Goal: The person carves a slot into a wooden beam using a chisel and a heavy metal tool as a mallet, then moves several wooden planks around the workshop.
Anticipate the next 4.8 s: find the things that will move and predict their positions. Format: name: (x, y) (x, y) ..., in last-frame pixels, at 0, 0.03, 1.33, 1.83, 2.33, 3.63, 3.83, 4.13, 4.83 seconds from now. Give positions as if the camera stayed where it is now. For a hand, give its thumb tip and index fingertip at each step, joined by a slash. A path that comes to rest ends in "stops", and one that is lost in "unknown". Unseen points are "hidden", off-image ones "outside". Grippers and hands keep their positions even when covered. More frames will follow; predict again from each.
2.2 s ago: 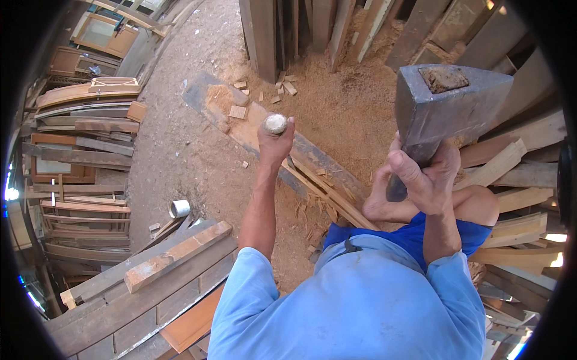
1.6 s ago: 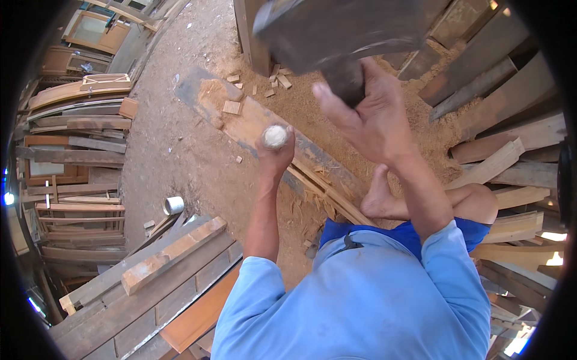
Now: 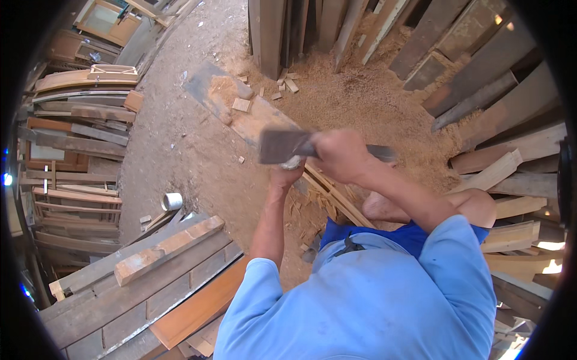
metal axe with dark handle: (302, 146) (301, 147) (389, 88) (376, 61) (347, 83) (322, 132) (350, 76) (318, 138) (309, 138)
chisel with pale round handle end: (289, 162) (294, 165) (282, 131) (300, 133) (286, 161) (300, 146) (302, 143) (293, 161) (294, 173)
left hand: (305, 154)/(298, 143) (305, 154)/(298, 143) (299, 124)/(293, 126) (312, 131)/(308, 123) (301, 149)/(294, 151) (313, 133)/(308, 128) (314, 139)/(308, 138) (310, 150)/(303, 153) (311, 168)/(306, 160)
right hand: (310, 157)/(314, 141) (314, 156)/(318, 142) (366, 131)/(366, 117) (349, 112)/(353, 102) (318, 136)/(318, 111) (344, 145)/(347, 134) (350, 125)/(350, 107) (340, 154)/(339, 140) (322, 167)/(326, 152)

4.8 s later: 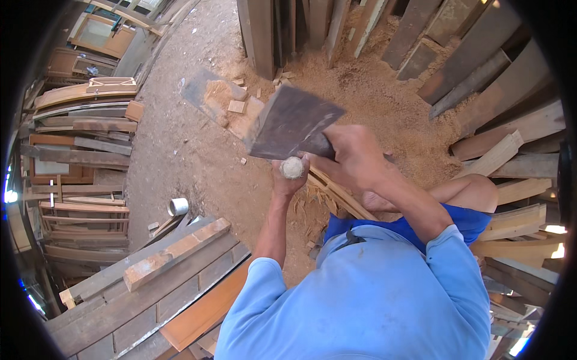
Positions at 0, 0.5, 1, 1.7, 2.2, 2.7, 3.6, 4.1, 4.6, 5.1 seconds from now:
metal axe with dark handle: (299, 130) (306, 129) (335, 94) (297, 141) (327, 100) (409, 88) (410, 50) (394, 57) (361, 67) (320, 105)
chisel with pale round handle end: (291, 168) (283, 160) (275, 150) (286, 162) (272, 145) (279, 136) (284, 136) (290, 129) (302, 139) (280, 140)
left hand: (308, 162)/(303, 155) (301, 142)/(293, 132) (290, 140)/(285, 138) (298, 154)/(293, 141) (286, 131)/(280, 133) (298, 127)/(293, 128) (302, 131)/(297, 133) (307, 127)/(301, 128) (315, 137)/(309, 134) (300, 135)/(295, 131)
right hand: (314, 159)/(318, 144) (323, 165)/(318, 150) (319, 146)/(318, 126) (318, 155)/(315, 141) (328, 146)/(328, 130) (361, 128)/(371, 120) (358, 91)/(369, 82) (354, 107)/(361, 93) (335, 124)/(341, 107) (328, 151)/(328, 137)

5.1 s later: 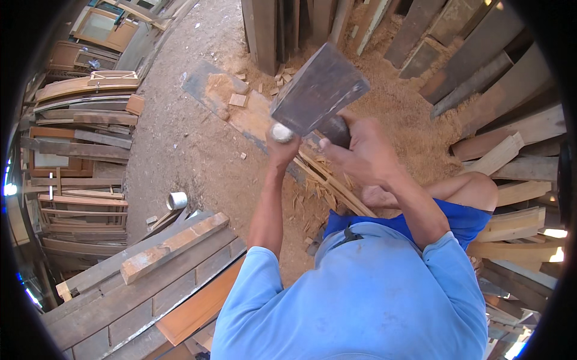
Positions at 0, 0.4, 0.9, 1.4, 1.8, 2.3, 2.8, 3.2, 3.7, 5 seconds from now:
metal axe with dark handle: (322, 97) (342, 79) (314, 122) (304, 130) (302, 119) (355, 74) (371, 72) (331, 122) (318, 136) (372, 78)
chisel with pale round handle end: (281, 133) (301, 127) (295, 145) (291, 154) (273, 147) (292, 133) (296, 133) (310, 140) (298, 159) (292, 139)
left hand: (301, 129)/(296, 124) (315, 126)/(308, 123) (311, 139)/(307, 132) (306, 147)/(300, 138) (300, 142)/(293, 130) (308, 126)/(303, 130) (312, 127)/(306, 130) (323, 129)/(318, 124) (312, 148)/(308, 141) (309, 132)/(303, 136)
right hand: (329, 143)/(329, 129) (341, 127)/(345, 111) (332, 136)/(332, 124) (317, 145)/(314, 128) (321, 159)/(317, 140) (348, 129)/(344, 105) (356, 123)/(354, 105) (350, 134)/(351, 120) (339, 150)/(337, 135) (356, 133)/(354, 117)

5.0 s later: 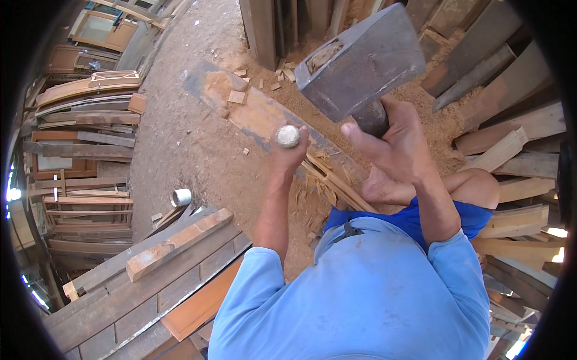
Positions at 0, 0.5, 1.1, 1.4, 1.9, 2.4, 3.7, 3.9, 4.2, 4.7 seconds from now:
metal axe with dark handle: (362, 74) (335, 70) (345, 101) (311, 136) (337, 128) (391, 97) (365, 81) (350, 91) (338, 98) (331, 107)
chisel with pale round handle end: (288, 137) (300, 154) (301, 164) (302, 165) (304, 152) (296, 137) (297, 134) (307, 139) (309, 149) (303, 171)
left hand: (305, 129)/(299, 133) (315, 144)/(310, 145) (317, 155)/(312, 151) (318, 158)/(312, 148) (328, 142)/(320, 130) (314, 130)/(310, 129) (316, 130)/(311, 128) (321, 135)/(316, 131) (322, 142)/(318, 139) (321, 157)/(317, 150)
right hand: (347, 132)/(345, 115) (328, 135)/(331, 113) (312, 150)/(314, 125) (336, 162)/(337, 148) (346, 168)/(344, 152) (373, 147)/(371, 128) (360, 132)/(361, 111) (354, 135)/(357, 118) (353, 138)/(352, 120) (341, 151)/(339, 132)

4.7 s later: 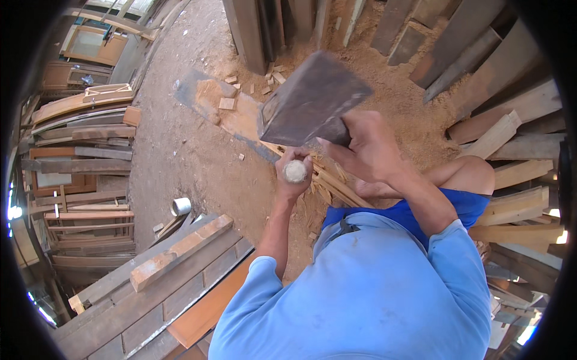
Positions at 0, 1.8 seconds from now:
metal axe with dark handle: (315, 106) (380, 75)
chisel with pale round handle end: (295, 172) (290, 138)
left hand: (312, 157)/(307, 151) (305, 129)/(302, 128)
right hand: (328, 148)/(324, 130) (363, 125)/(363, 111)

